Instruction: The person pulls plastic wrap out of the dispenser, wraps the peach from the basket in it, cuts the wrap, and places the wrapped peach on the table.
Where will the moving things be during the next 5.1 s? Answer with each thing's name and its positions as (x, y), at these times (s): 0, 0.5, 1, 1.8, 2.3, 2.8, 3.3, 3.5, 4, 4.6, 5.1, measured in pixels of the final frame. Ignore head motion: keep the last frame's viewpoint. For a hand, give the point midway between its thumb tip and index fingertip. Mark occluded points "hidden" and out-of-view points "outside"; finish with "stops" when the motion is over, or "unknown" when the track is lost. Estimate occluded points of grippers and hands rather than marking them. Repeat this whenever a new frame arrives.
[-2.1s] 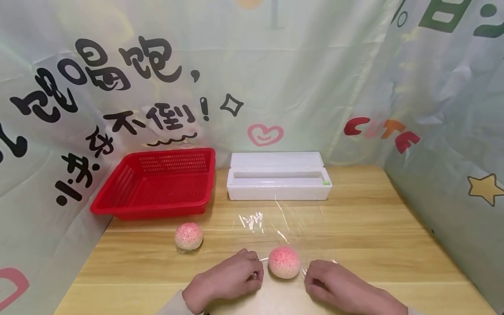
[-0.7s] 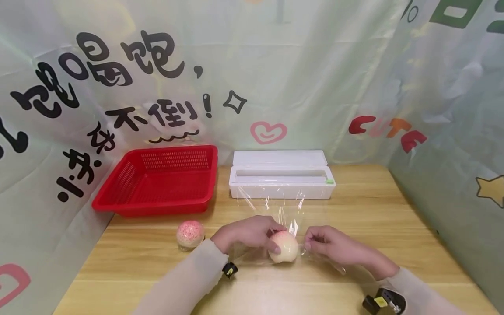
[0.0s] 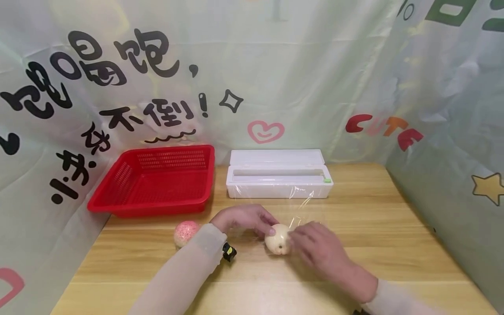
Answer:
pink and cream peach: (279, 240) (277, 237) (279, 231) (276, 220) (275, 216) (276, 212) (278, 207) (277, 204) stops
clear plastic wrap sheet: (285, 217) (284, 214) (280, 208) (279, 204) (278, 204) (271, 206) (278, 202) (277, 200) (276, 200) (276, 200) (283, 202)
left hand: (283, 234) (279, 229) (283, 228) (284, 222) (279, 212) (263, 204) (283, 207) (280, 206) (280, 204) (278, 206) (275, 204)
right hand: (297, 235) (285, 243) (284, 232) (284, 222) (284, 220) (285, 213) (281, 205) (284, 207) (284, 206) (283, 204) (298, 204)

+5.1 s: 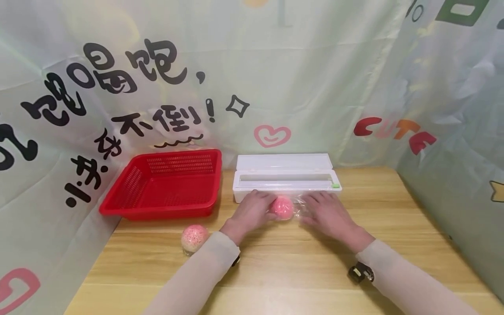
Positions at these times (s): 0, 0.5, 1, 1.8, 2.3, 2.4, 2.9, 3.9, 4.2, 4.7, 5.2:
clear plastic wrap sheet: (290, 207) (294, 207) (296, 208) (300, 209) (298, 208) (298, 208) (299, 209) (305, 205) stops
left hand: (282, 209) (283, 209) (284, 209) (283, 209) (282, 208) (282, 208) (282, 202) (331, 184) (342, 187) (339, 187) (337, 186)
right hand: (305, 210) (319, 210) (326, 204) (338, 183) stops

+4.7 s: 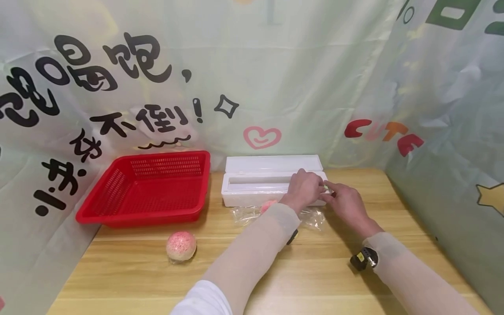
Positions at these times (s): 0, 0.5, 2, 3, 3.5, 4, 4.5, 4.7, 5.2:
left hand: (330, 189) (327, 189) (309, 190) (308, 191) (300, 191) (293, 193) (286, 193) (283, 193) (281, 192)

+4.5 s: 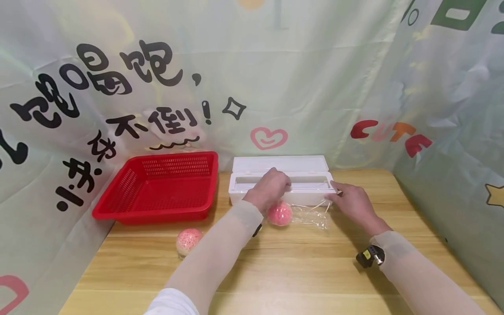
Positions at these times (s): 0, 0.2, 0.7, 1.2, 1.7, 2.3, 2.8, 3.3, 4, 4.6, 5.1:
pink and cream peach: (280, 214) (280, 214) (280, 214) (280, 214) (280, 214) (280, 214) (280, 214) (280, 214) (280, 214) (282, 222) (276, 233)
clear plastic wrap sheet: (295, 215) (295, 215) (295, 215) (295, 215) (295, 215) (295, 215) (295, 215) (295, 215) (295, 215) (294, 227) (286, 234)
left hand: (292, 193) (289, 193) (287, 192) (281, 191) (274, 191) (264, 191) (256, 191) (242, 191) (254, 194) (288, 219) (288, 227)

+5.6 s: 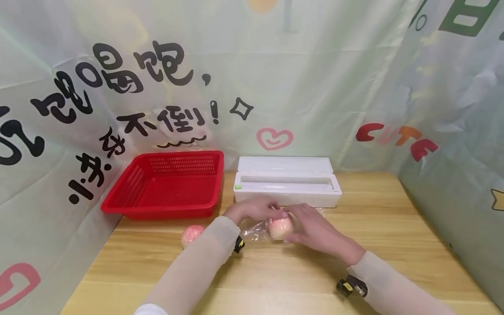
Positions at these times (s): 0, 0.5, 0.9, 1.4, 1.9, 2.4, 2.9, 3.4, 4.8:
pink and cream peach: (280, 226) (280, 218) (282, 220) (284, 221) (289, 214) (283, 214) (283, 207) (267, 204) (265, 203)
clear plastic wrap sheet: (272, 228) (268, 216) (269, 217) (272, 219) (292, 213) (296, 211) (294, 204) (291, 197) (282, 195)
left hand: (287, 217) (256, 206) (252, 209) (252, 208) (262, 187) (296, 187) (297, 212) (275, 206) (274, 202)
right hand: (288, 226) (284, 217) (286, 218) (288, 220) (294, 216) (291, 218) (293, 213) (330, 190) (333, 173)

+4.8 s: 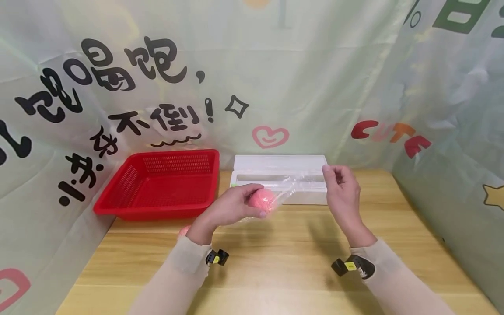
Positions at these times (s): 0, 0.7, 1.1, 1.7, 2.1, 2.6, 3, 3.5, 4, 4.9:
pink and cream peach: (262, 201) (276, 201) (277, 207) (278, 211) (278, 213) (271, 215) (272, 220) (276, 227) (280, 225) (276, 204)
clear plastic wrap sheet: (279, 193) (285, 195) (287, 197) (290, 196) (290, 199) (288, 204) (291, 205) (287, 216) (287, 213) (282, 190)
left hand: (271, 201) (277, 193) (284, 205) (286, 209) (284, 213) (275, 216) (274, 221) (278, 229) (278, 223) (281, 206)
right hand: (329, 171) (281, 197) (288, 188) (284, 191) (286, 192) (288, 197) (301, 188) (283, 201) (278, 206) (284, 192)

